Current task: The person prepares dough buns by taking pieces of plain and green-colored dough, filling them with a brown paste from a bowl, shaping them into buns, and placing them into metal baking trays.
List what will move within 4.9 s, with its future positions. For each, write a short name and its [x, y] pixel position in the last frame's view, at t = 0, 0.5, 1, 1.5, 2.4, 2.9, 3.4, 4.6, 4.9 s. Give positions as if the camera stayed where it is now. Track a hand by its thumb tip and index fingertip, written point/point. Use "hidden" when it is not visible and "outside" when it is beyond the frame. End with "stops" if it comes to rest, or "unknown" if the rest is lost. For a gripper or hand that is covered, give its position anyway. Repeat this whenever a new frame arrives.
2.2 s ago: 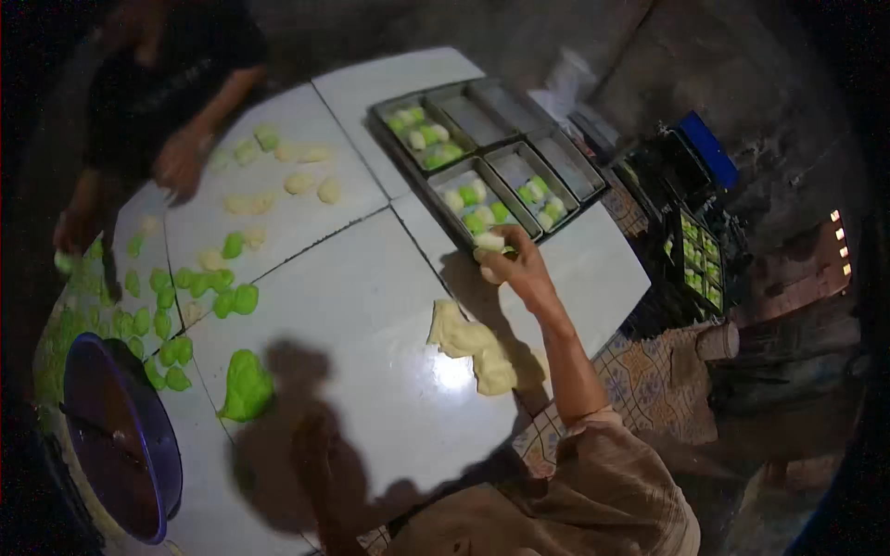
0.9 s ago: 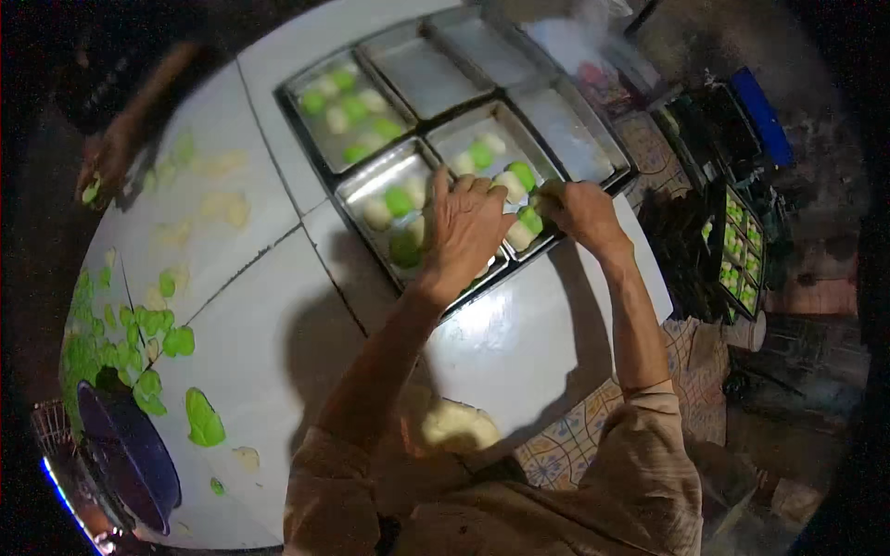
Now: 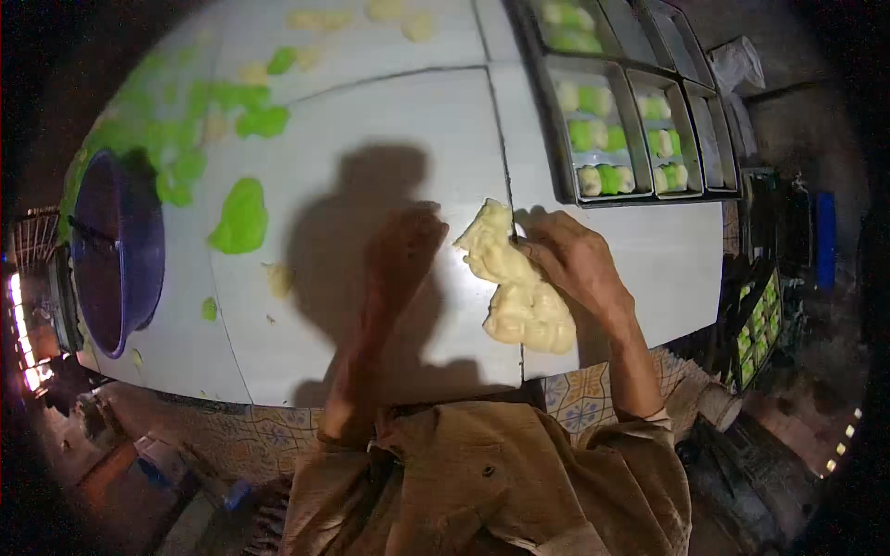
large lump of plain dough: [520, 289] [514, 297] [522, 301] [521, 311] [508, 301] stops
plain dough bun: hidden [519, 217] [530, 231] [533, 232] [473, 212] [219, 292] [129, 271] [227, 282] [278, 289]
left hand: [436, 227]/[427, 210] [503, 257]/[481, 223] [503, 258]/[483, 201] [528, 253]/[511, 206] [463, 251]/[447, 195] [217, 308]/[179, 261] [189, 324]/[186, 310] [211, 290]/[223, 272] [249, 271]/[259, 249]
right hand: [529, 247]/[529, 222] [508, 213]/[513, 188] [525, 224]/[523, 205] [519, 231]/[521, 219] [477, 211]/[471, 185] [204, 307]/[208, 277] [129, 276]/[128, 265] [223, 307]/[205, 276] [271, 292]/[267, 268]

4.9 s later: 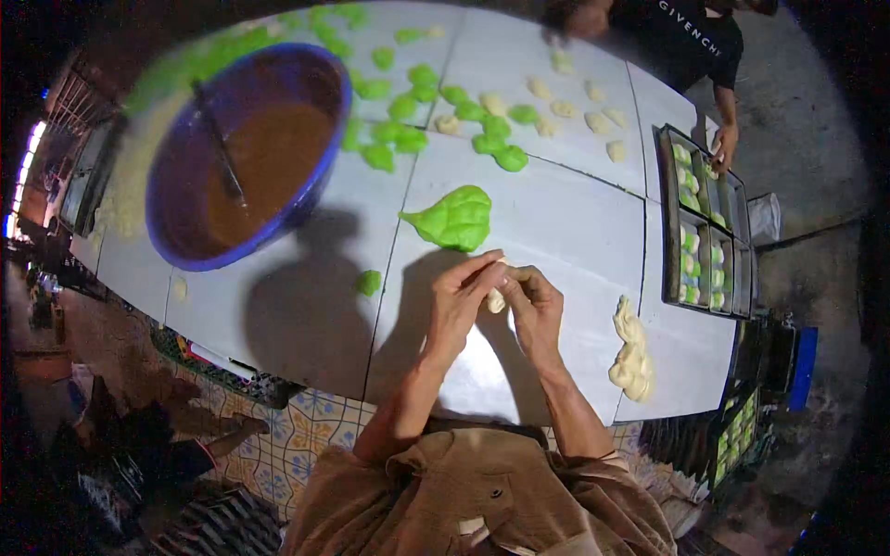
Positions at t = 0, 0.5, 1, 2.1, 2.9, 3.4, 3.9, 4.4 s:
plain dough bun: [496, 292] [526, 301] [524, 340] [533, 325] stops
plain dough piece: [482, 285] [482, 285] [482, 285] [423, 314] [455, 318] [469, 326] [468, 329] [480, 337]
small plain dough scrap: [179, 288] [179, 288] [179, 288] [184, 295] [413, 314] [440, 334] [440, 337] hidden
left hand: [495, 265]/[493, 251] [522, 295]/[527, 281] [524, 322]/[516, 298] [188, 286]/[187, 288] [404, 310]/[413, 299] [458, 343]/[451, 326] [455, 339]/[438, 289] [445, 331]/[441, 305]
right hand: [492, 292]/[499, 271] [533, 291]/[535, 283] [525, 343]/[529, 323] [431, 318]/[427, 305] [459, 312]/[451, 301] [467, 323]/[459, 311] [461, 328]/[461, 315] [467, 344]/[471, 333]

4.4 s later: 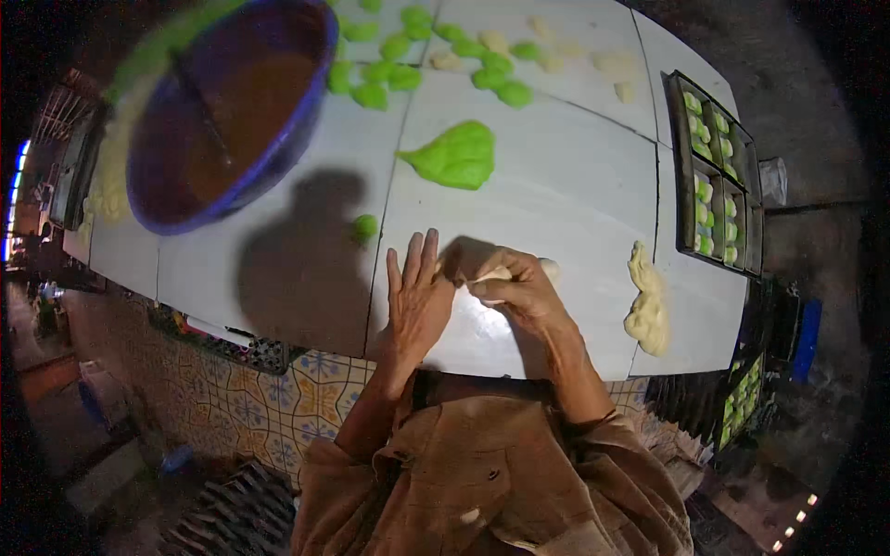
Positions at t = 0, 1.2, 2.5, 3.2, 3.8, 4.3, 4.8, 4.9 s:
plain dough piece: [491, 279] [281, 224] [342, 131] [566, 207] [587, 221] [574, 233] [548, 228] [549, 229]
left hand: [451, 277]/[445, 249] [372, 218]/[334, 185] [347, 159]/[381, 145] [555, 194]/[554, 187] [572, 214]/[573, 209] [574, 231]/[573, 225] [522, 214]/[505, 188] [498, 210]/[483, 189]
right hand: [476, 288]/[480, 276] [285, 191]/[294, 180] [345, 90]/[350, 97] [559, 215]/[555, 200] [576, 239]/[577, 219] [576, 229]/[580, 221] [556, 228]/[557, 214] [555, 195]/[557, 185]

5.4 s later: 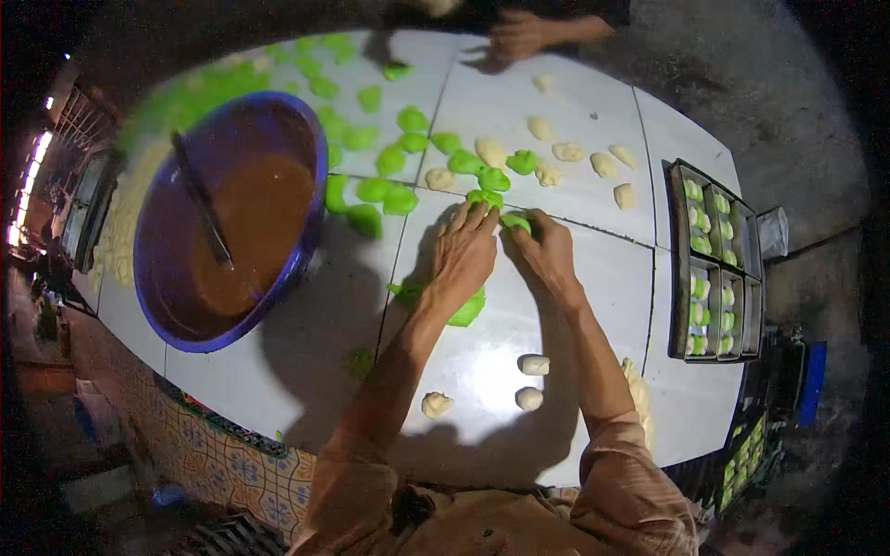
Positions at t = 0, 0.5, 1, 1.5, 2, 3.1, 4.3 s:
green dough piece: [515, 224] [555, 306] [476, 345] [318, 360] [284, 276] [452, 330] [527, 383]
left hand: [496, 239]/[496, 207] [540, 298]/[530, 271] [466, 350]/[456, 314] [354, 359]/[314, 311] [301, 371]/[295, 357] [434, 332]/[439, 316] [533, 378]/[534, 360]
right hand: [524, 227]/[522, 219] [550, 309]/[552, 295] [483, 348]/[490, 336] [292, 348]/[296, 330] [300, 273]/[291, 262] [448, 356]/[456, 329] [531, 376]/[543, 362]

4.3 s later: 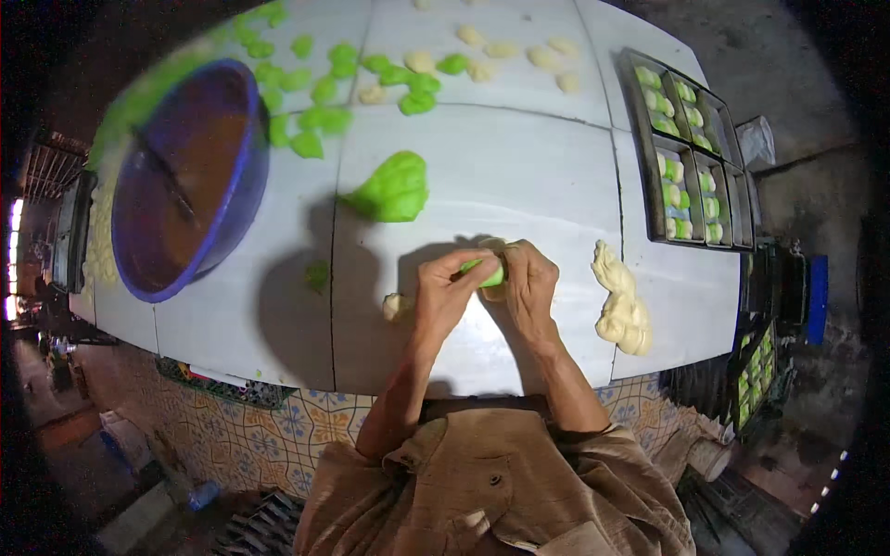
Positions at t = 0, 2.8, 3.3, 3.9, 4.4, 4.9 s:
green dough piece: [484, 271] [701, 219] hidden hidden hidden hidden
green dough piece: [416, 103] [416, 103] [416, 103] [423, 85] [398, 206] [328, 233]
left hand: [490, 266]/[489, 248] [501, 262]/[498, 243] [495, 270]/[480, 251] [337, 260]/[330, 241] [381, 216]/[382, 205] [350, 234]/[298, 195]
right hand: [487, 264]/[495, 244] [724, 220]/[728, 221] [720, 204]/[729, 203] [406, 105]/[426, 90] [391, 206]/[403, 171] [322, 236]/[329, 222]

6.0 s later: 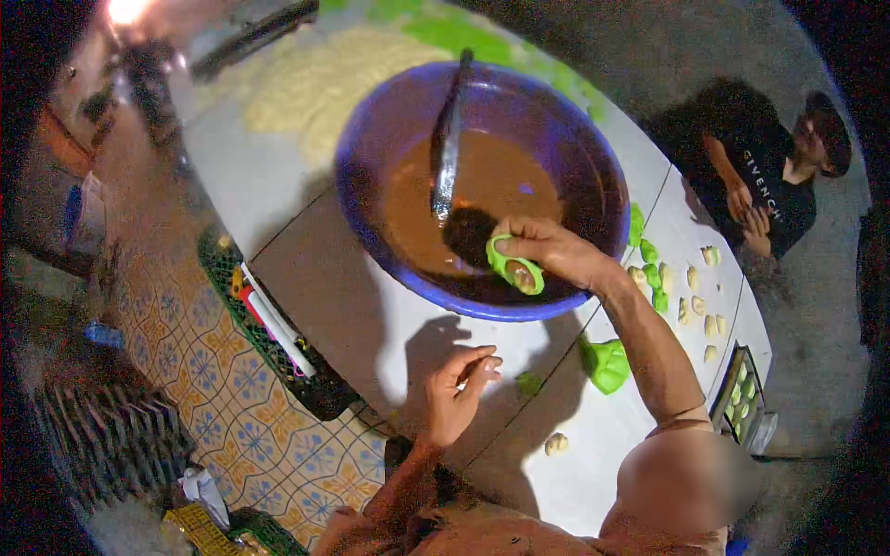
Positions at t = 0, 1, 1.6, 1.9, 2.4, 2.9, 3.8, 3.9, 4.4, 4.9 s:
green dough piece: [515, 264] [636, 432] [633, 458] [613, 457] [592, 458] [601, 461] stops
plain dough chunk: hidden hidden hidden hidden hidden hidden [615, 536] [612, 542] [616, 551] [640, 550]
left hand: [489, 360]/[491, 345] [637, 415]/[636, 403] [625, 444]/[627, 438] [609, 441]/[605, 438] [582, 452]/[591, 438] [624, 482]/[632, 472] [619, 528]/[627, 523] [620, 527]/[619, 523] [608, 545]/[627, 536] outside/[652, 533]
right hand: [501, 250]/[498, 253] [624, 434]/[628, 417] [628, 445]/[645, 437] [615, 457]/[630, 440] [624, 470]/[629, 458] [643, 528]/[642, 526] [621, 533]/[618, 528] [617, 542]/[617, 537] [613, 552]/[621, 547] [645, 555]/[646, 544]

